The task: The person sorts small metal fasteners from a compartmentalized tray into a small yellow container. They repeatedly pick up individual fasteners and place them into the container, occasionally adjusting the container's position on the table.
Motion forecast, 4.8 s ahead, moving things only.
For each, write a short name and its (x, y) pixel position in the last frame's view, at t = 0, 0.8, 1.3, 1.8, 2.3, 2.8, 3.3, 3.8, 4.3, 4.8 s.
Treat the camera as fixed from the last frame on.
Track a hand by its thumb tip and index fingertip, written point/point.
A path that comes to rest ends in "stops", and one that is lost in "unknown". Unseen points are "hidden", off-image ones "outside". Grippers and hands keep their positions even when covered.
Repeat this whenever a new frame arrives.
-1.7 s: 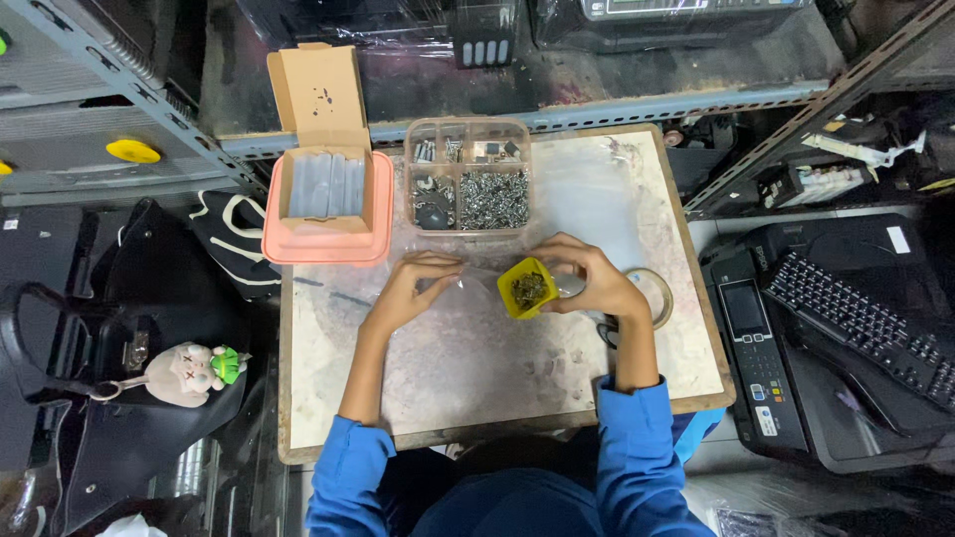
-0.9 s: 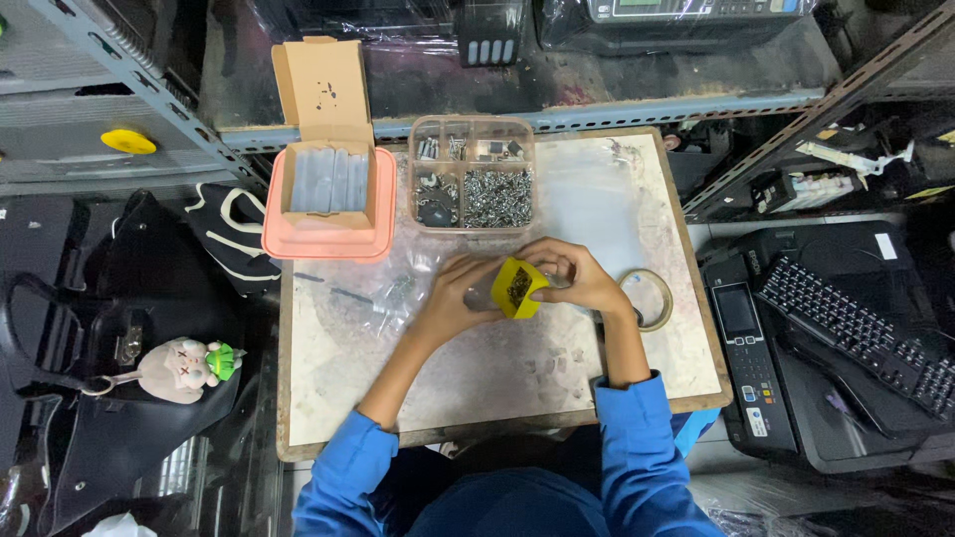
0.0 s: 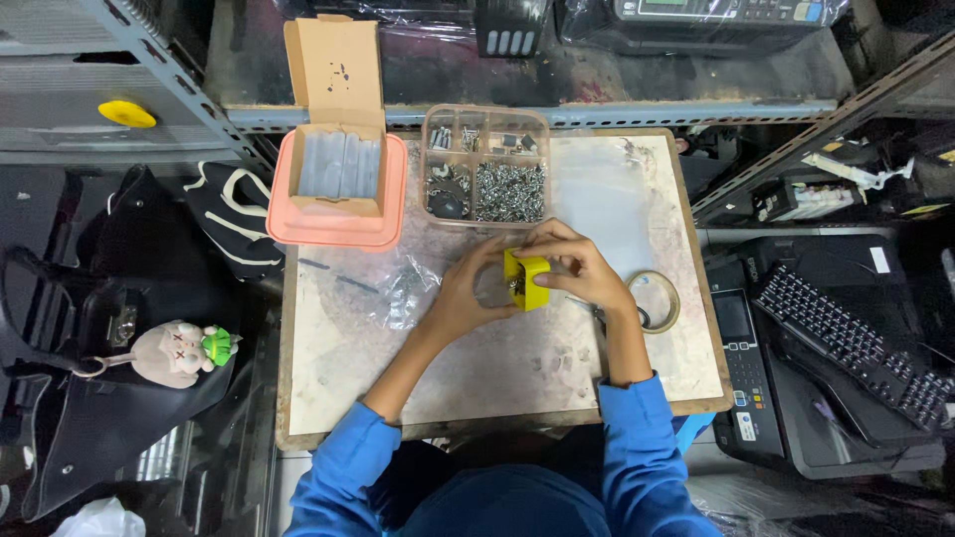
small yellow container: (527, 280) (469, 258) (523, 224) (597, 214) (592, 215) (525, 237) (486, 235) (489, 248) (495, 251) (488, 242)
clear plastic zip bag: (491, 292) (460, 272) (464, 271) (457, 283) (391, 293) (350, 259) stops
left hand: (525, 313)/(506, 235) (486, 284)/(426, 207) (480, 286)/(444, 202) (456, 261)/(458, 257) (396, 299)/(402, 298) (340, 274)/(307, 267) (507, 262)/(487, 205) (513, 274)/(490, 215) (520, 277)/(497, 217) (509, 266)/(470, 211)
right hand: (528, 281)/(515, 251) (459, 259)/(441, 232) (543, 215)/(517, 182) (629, 212)/(605, 187) (626, 213)/(602, 187) (532, 272)/(546, 243) (533, 234)/(521, 191) (502, 213)/(504, 194) (508, 190)/(502, 182) (511, 189)/(510, 177)

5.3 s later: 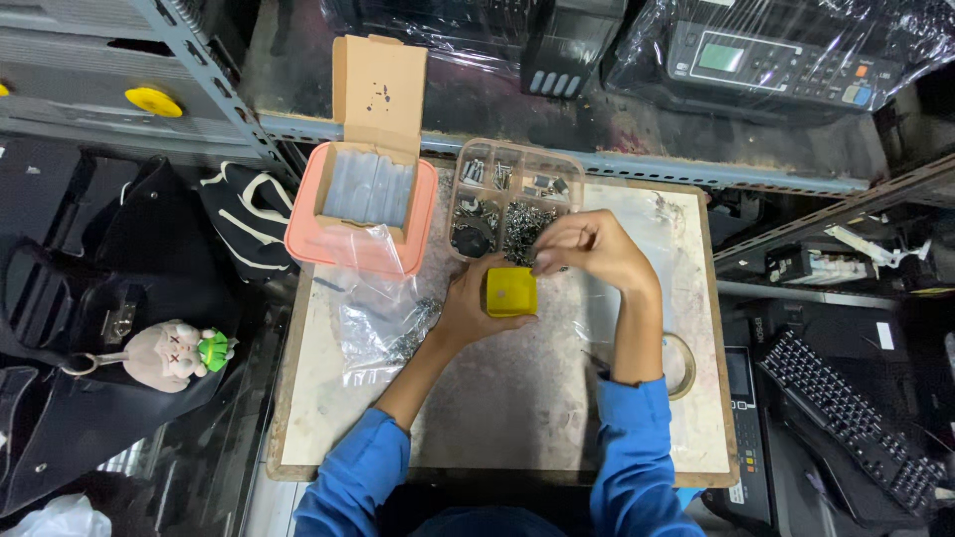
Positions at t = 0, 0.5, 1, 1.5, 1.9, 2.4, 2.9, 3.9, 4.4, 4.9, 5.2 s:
right hand: (534, 261)/(531, 245) (524, 269)/(515, 250) (539, 254)/(529, 242) (535, 250)/(532, 245) (550, 240)/(550, 225) (528, 263)/(522, 249) (522, 271)/(513, 259) (521, 271)/(514, 257) (521, 272)/(515, 259) (521, 277)/(515, 265) (520, 283)/(516, 270)

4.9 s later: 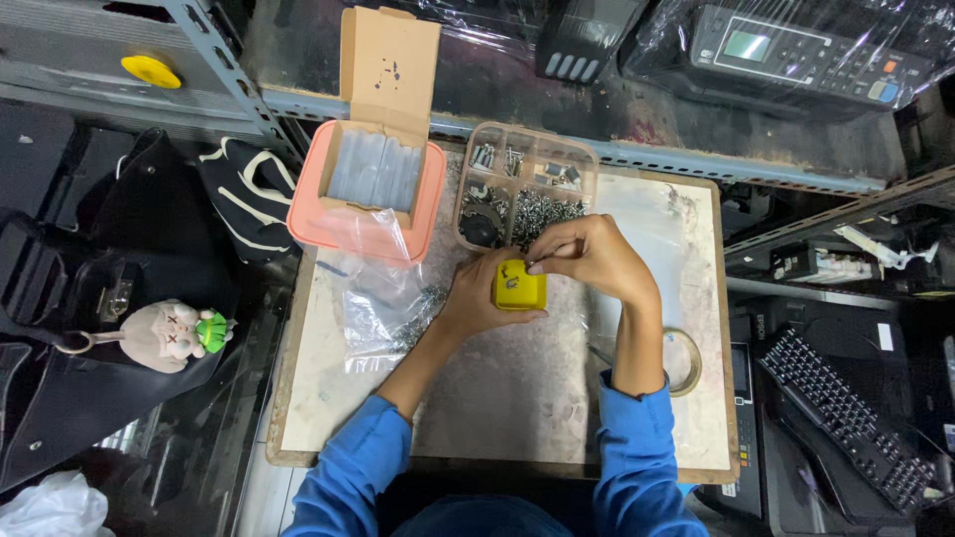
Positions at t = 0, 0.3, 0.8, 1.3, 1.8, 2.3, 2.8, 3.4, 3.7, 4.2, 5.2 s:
right hand: (532, 269)/(526, 257) (530, 275)/(527, 261) (533, 268)/(529, 260) (527, 277)/(523, 274) (537, 244)/(530, 234) (537, 254)/(533, 237) (546, 245)/(543, 232) (532, 275)/(522, 267) (534, 279)/(528, 271) (535, 271)/(529, 260) (533, 276)/(527, 269)

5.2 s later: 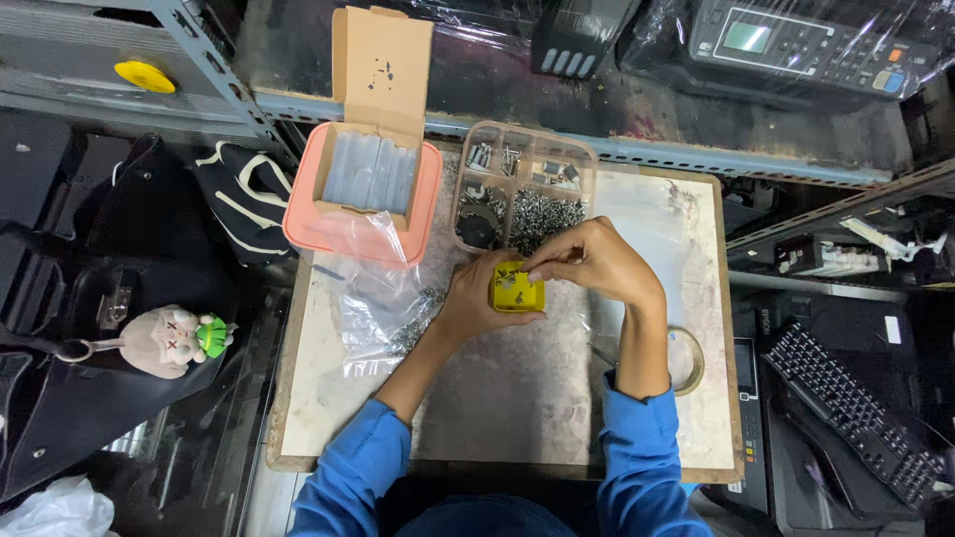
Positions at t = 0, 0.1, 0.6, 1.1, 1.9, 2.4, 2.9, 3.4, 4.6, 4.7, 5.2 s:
left hand: (542, 318)/(514, 254) (542, 316)/(514, 254) (541, 314)/(514, 249) (543, 316)/(514, 249) (542, 315)/(513, 253) (547, 326)/(533, 259) (548, 329)/(533, 267) (537, 308)/(505, 248) stops
right hand: (529, 276)/(523, 269) (530, 274)/(524, 269) (535, 287)/(531, 275) (538, 275)/(532, 264) (525, 271)/(518, 256) (537, 253)/(528, 239) (545, 242)/(542, 225) (529, 253)/(528, 231) (524, 256)/(522, 237) (525, 259)/(524, 238) (527, 264)/(523, 244)

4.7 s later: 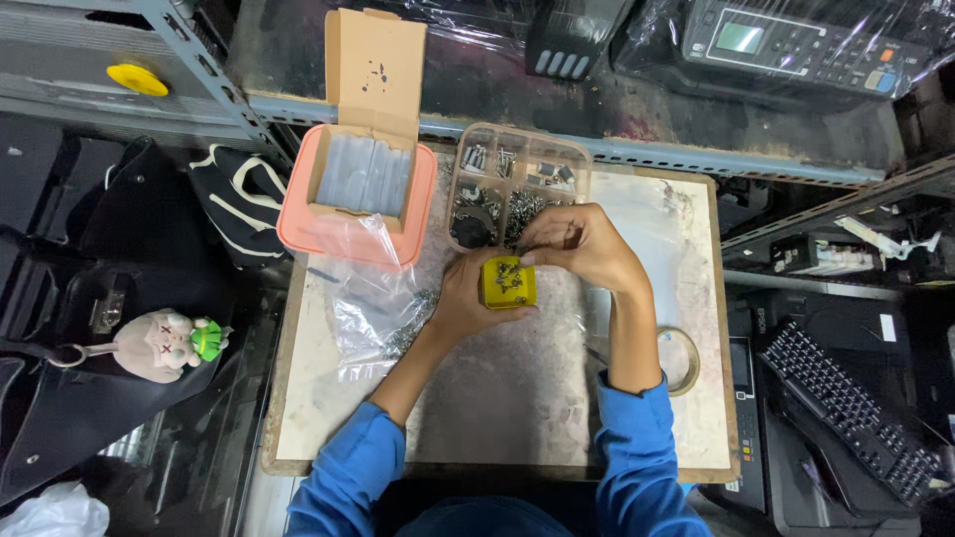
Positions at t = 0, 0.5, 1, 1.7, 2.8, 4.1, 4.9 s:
right hand: (520, 263)/(519, 241) (521, 267)/(518, 248) (523, 267)/(519, 250) (523, 267)/(517, 246) (520, 273)/(511, 260) (535, 256)/(528, 229) (552, 244)/(554, 224)

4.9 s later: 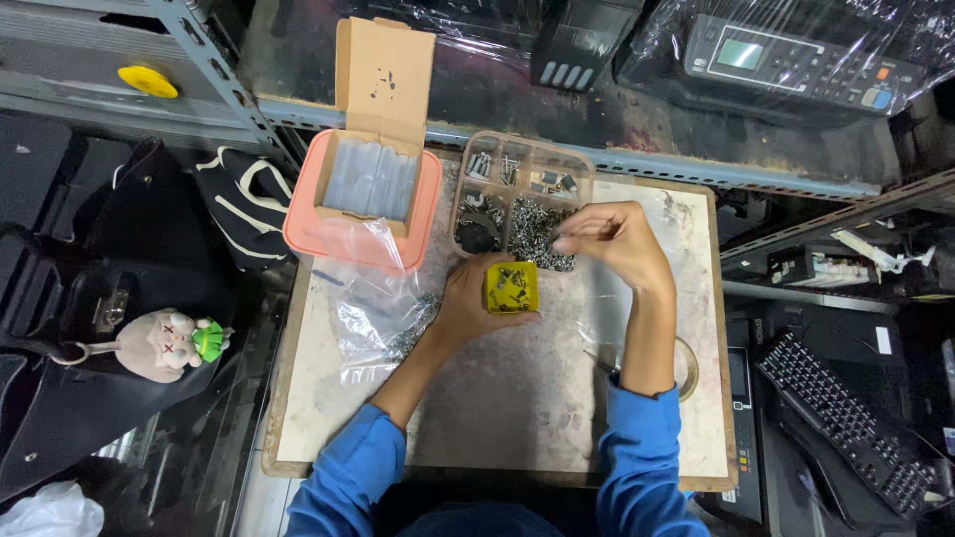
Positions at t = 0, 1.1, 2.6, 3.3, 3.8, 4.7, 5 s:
right hand: (555, 249)/(557, 229) (523, 270)/(522, 247) (527, 266)/(526, 247) (531, 266)/(528, 250) (528, 270)/(529, 251) (519, 275)/(519, 265) (518, 270)/(513, 266)

